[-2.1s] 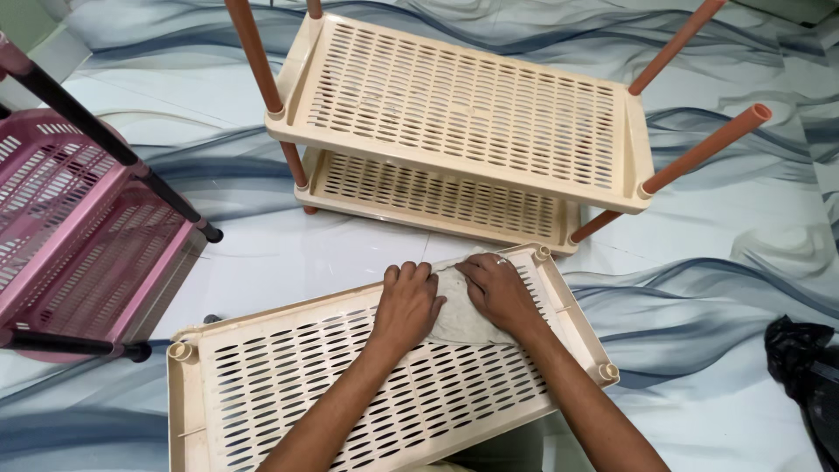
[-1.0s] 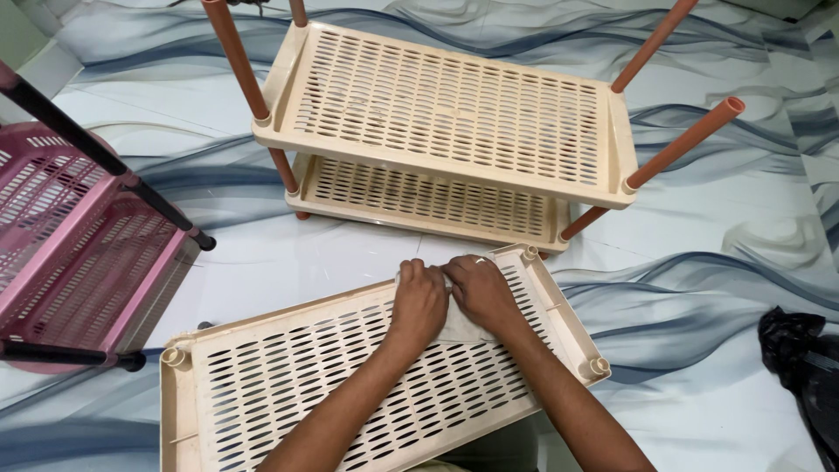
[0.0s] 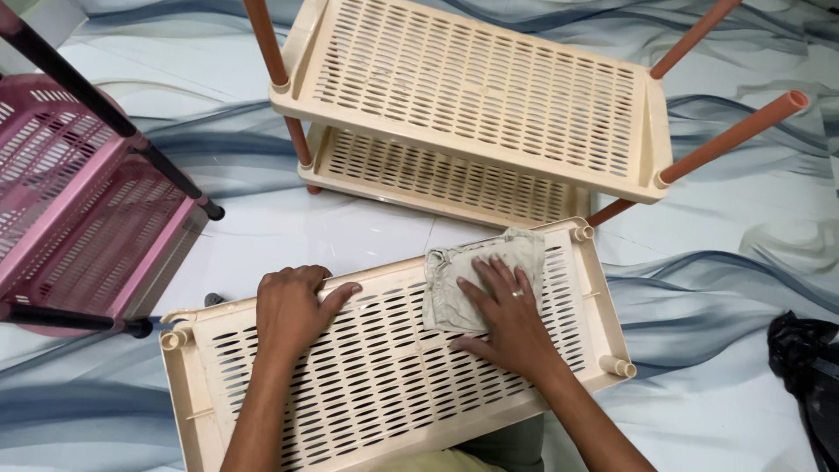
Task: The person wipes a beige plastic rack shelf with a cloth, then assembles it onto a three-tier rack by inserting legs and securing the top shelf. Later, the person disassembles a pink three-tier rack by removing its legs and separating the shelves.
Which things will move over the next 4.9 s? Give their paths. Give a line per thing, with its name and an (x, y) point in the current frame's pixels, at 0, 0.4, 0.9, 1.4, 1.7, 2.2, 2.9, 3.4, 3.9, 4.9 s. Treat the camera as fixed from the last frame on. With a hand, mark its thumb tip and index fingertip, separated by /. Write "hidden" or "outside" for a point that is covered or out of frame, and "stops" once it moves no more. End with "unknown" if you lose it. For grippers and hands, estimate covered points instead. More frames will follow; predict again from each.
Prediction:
beige slotted plastic shelf: (397, 361) (393, 368) (385, 366) (381, 368) (384, 372) (405, 376) (418, 363) (421, 362) (415, 364) (399, 364)
off-white wiping cloth: (478, 279) (489, 265) (482, 263) (430, 273) (376, 293) (414, 293) (524, 266) (451, 278) (345, 300) (452, 284)
left hand: (358, 289)/(324, 290) (360, 296)/(327, 289) (340, 292)/(329, 281) (342, 290)/(313, 274) (339, 294)/(310, 271) (347, 283)/(328, 264) (327, 285)/(297, 255) (284, 357)/(175, 321) (289, 357)/(178, 324) (275, 358)/(166, 321)
right hand: (453, 343)/(463, 282) (493, 277)/(482, 257) (473, 270)/(464, 251) (415, 289)/(406, 270) (342, 310)/(336, 301) (417, 302)/(397, 286) (523, 277)/(510, 260) (445, 288)/(438, 273) (315, 310)/(304, 299) (467, 285)/(448, 273)

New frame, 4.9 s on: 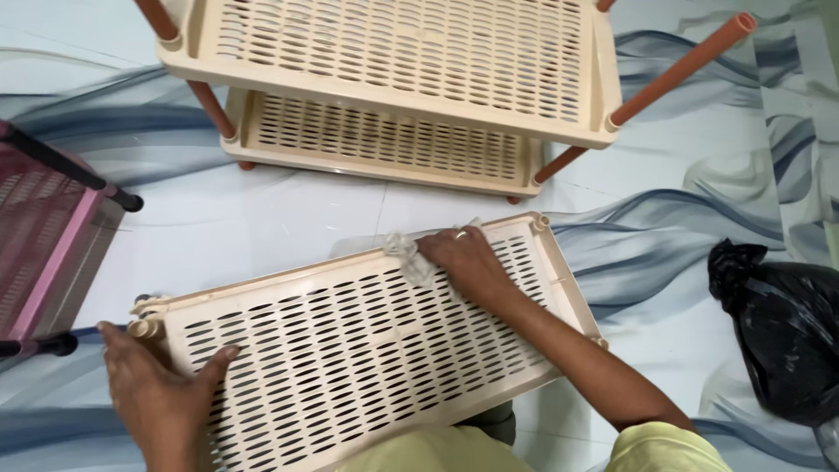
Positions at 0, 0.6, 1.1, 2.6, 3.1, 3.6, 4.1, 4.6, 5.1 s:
beige slotted plastic shelf: (374, 345) (379, 341) (381, 341) (379, 339) (351, 355) (345, 329) (365, 314) (357, 313) (352, 305)
off-white wiping cloth: (422, 256) (513, 227) (584, 251) (481, 241) (231, 319) (165, 428) (358, 395) (518, 306) (522, 270)
left hand: (238, 355)/(101, 332) (232, 357)/(98, 334) (409, 387)/(386, 314) (368, 412)/(353, 338) (247, 449)/(226, 419) outside/(99, 469) (143, 449)/(114, 436) (250, 355)/(213, 329) (440, 383)/(476, 351)
right hand: (438, 255)/(417, 244) (531, 226)/(526, 225) (604, 242)/(608, 220) (481, 250)/(483, 217) (215, 333)/(178, 307) (178, 459)/outside (372, 418)/(337, 425) (533, 327)/(524, 308) (534, 282)/(530, 261)

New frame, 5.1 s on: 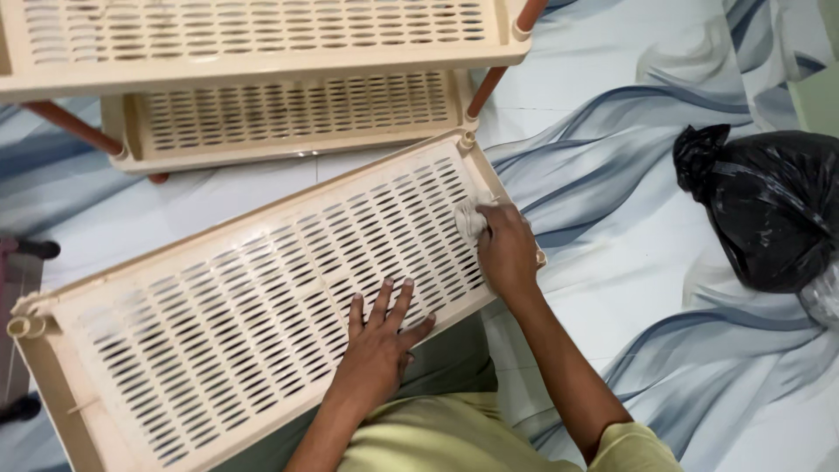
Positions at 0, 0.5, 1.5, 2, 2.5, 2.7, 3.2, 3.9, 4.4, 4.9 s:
beige slotted plastic shelf: (295, 299) (304, 292) (315, 280) (314, 281) (301, 302) (306, 300) (323, 301) (344, 304) (343, 266) (41, 94)
off-white wiping cloth: (473, 220) (433, 154) (480, 164) (488, 151) (547, 262) (525, 267) (534, 302) hidden hidden hidden
left hand: (406, 356)/(437, 315) (406, 345)/(439, 318) (410, 349)/(440, 321) (409, 348)/(439, 317) (449, 345)/(461, 323) (450, 347)/(462, 325) (455, 346)/(464, 326) (388, 386)/(417, 336) (304, 410)/(332, 357) outside
right hand: (488, 230)/(480, 208) (449, 163)/(435, 143) (479, 155)/(471, 143) (495, 124)/(497, 116) (555, 259)/(553, 235) (533, 272)/(536, 251) (564, 271)/(562, 273) (526, 288)/(516, 261) (640, 317)/(593, 225) (402, 220)/(389, 182)

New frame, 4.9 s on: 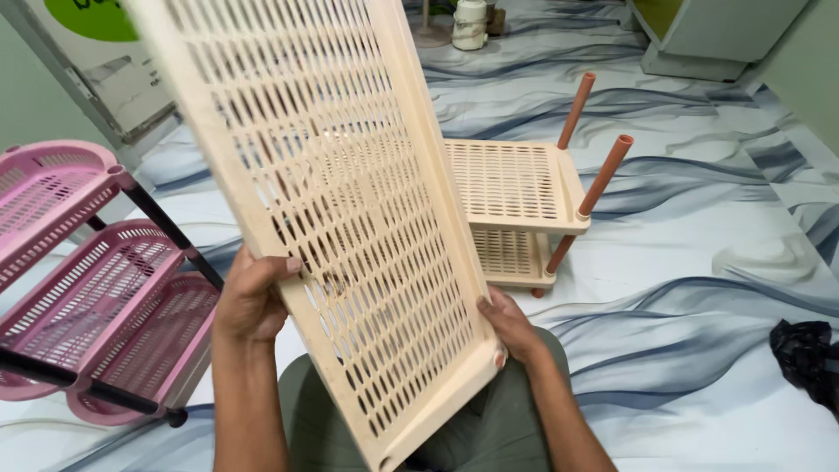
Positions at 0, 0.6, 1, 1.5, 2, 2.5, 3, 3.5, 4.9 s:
beige slotted plastic shelf: (334, 197) (407, 239) (404, 207) (407, 203) (399, 216) (384, 201) (436, 119) (448, 78) (424, 89)
left hand: (294, 265)/(305, 219) (329, 241)/(352, 233) (374, 333)/(379, 318) (332, 311)/(345, 294) (310, 319)/(315, 306) (284, 313)/(290, 296) (274, 198)/(290, 184) (292, 110)/(309, 108) (272, 110)/(297, 110)
right hand: (475, 301)/(469, 281) (476, 292)/(462, 281) (451, 259)/(436, 256) (394, 255)/(398, 243) (489, 221)/(480, 222) (475, 213)/(472, 212) (531, 173)/(526, 166) (525, 114)/(525, 114) (493, 120)/(490, 123)

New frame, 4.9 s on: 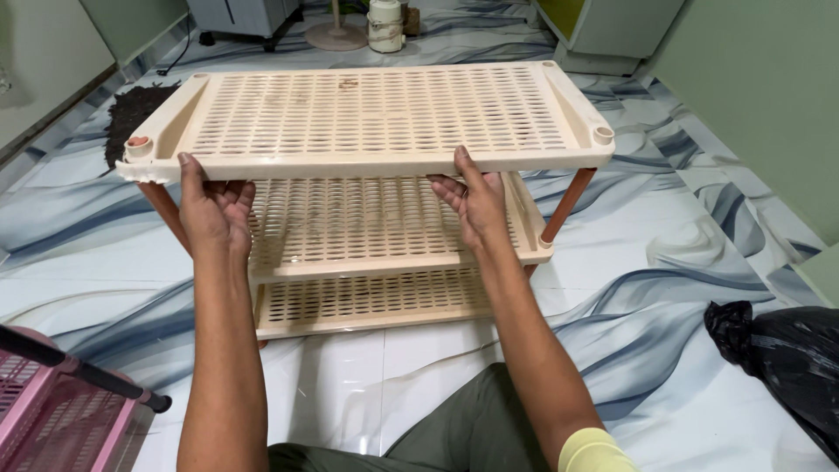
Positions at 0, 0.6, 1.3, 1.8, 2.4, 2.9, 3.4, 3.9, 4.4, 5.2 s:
beige slotted plastic shelf: (372, 114) (390, 116) (393, 123) (401, 119) (394, 122) (404, 141) (401, 132) (392, 122) (405, 135) (396, 136)
beige rack with orange legs: (380, 236) (380, 236) (387, 230) (401, 241) (384, 266) (381, 285) (375, 280) (374, 272) (376, 275) (373, 279)
left hand: (177, 156)/(213, 149) (190, 167)/(215, 162) (177, 222)/(165, 209) (262, 301)/(246, 278) (418, 334)/(398, 314) (440, 323)/(413, 298) (439, 331)/(395, 280) (427, 329)/(388, 272) (430, 330)/(408, 286) (432, 328)/(412, 284)
right hand: (462, 150)/(455, 150) (465, 153)/(454, 148) (368, 283)/(355, 265) (430, 277)/(438, 251) (466, 247)/(470, 231) (452, 220)/(419, 207) (453, 216)/(424, 196) (453, 203)/(423, 180) (461, 222)/(431, 200) (452, 227)/(424, 202)

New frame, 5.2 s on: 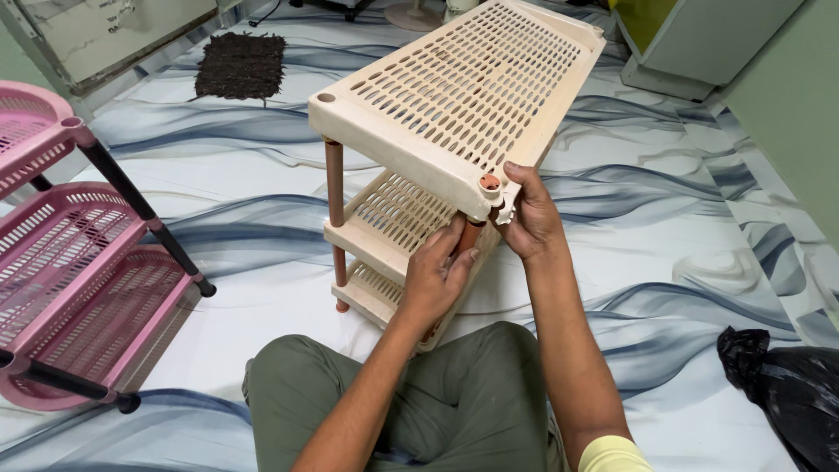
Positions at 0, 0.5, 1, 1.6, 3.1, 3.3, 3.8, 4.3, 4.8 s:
beige slotted plastic shelf: (469, 89) (471, 88) (484, 85) (521, 61) (472, 65) (461, 65) (469, 86) (459, 68) (456, 65)
beige rack with orange legs: (419, 218) (417, 213) (440, 223) (447, 203) (466, 209) (462, 218) (461, 236) (459, 232) (435, 206)
left hand: (473, 252)/(464, 212) (470, 247)/(464, 216) (411, 201)/(414, 180) (601, 184)/(599, 158) (434, 178)/(458, 194) (447, 193)/(470, 200) (477, 177)/(506, 168) (445, 180)/(497, 179) (375, 142)/(369, 108)
right hand: (509, 167)/(486, 146) (510, 174)/(487, 155) (520, 225)/(503, 199) (504, 220)/(509, 217) (542, 239)/(545, 223) (545, 234)/(560, 216) (424, 230)/(427, 238) (413, 229)/(420, 203) (431, 235)/(433, 226)

